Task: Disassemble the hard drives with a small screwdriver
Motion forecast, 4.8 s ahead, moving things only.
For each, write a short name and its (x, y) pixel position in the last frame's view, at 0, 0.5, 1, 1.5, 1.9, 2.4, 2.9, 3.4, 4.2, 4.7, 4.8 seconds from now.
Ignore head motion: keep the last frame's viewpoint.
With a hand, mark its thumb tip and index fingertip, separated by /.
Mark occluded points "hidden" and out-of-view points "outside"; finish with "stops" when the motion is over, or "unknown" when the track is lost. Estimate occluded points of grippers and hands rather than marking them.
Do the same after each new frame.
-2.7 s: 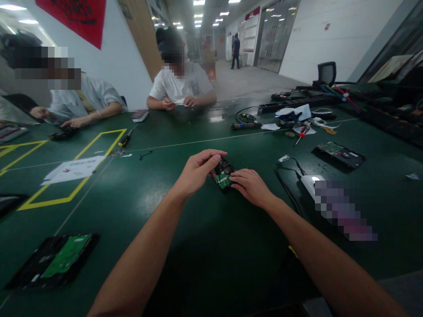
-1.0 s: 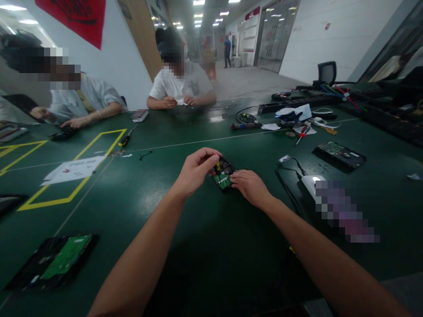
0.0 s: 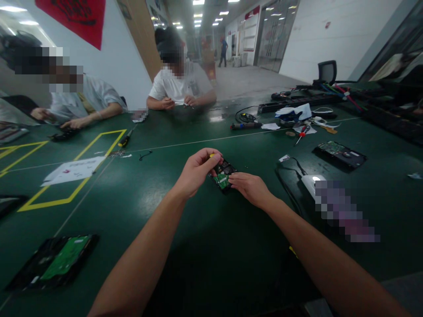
left hand: (220, 156)/(221, 157) (219, 156)/(224, 157) (216, 155)/(222, 156) (215, 155)/(222, 158) (213, 154)/(222, 154) (214, 154)/(222, 155) (213, 154)/(220, 154) (215, 152)/(221, 154) (215, 155)/(221, 154) (211, 151)/(218, 153) (214, 151)/(219, 154)

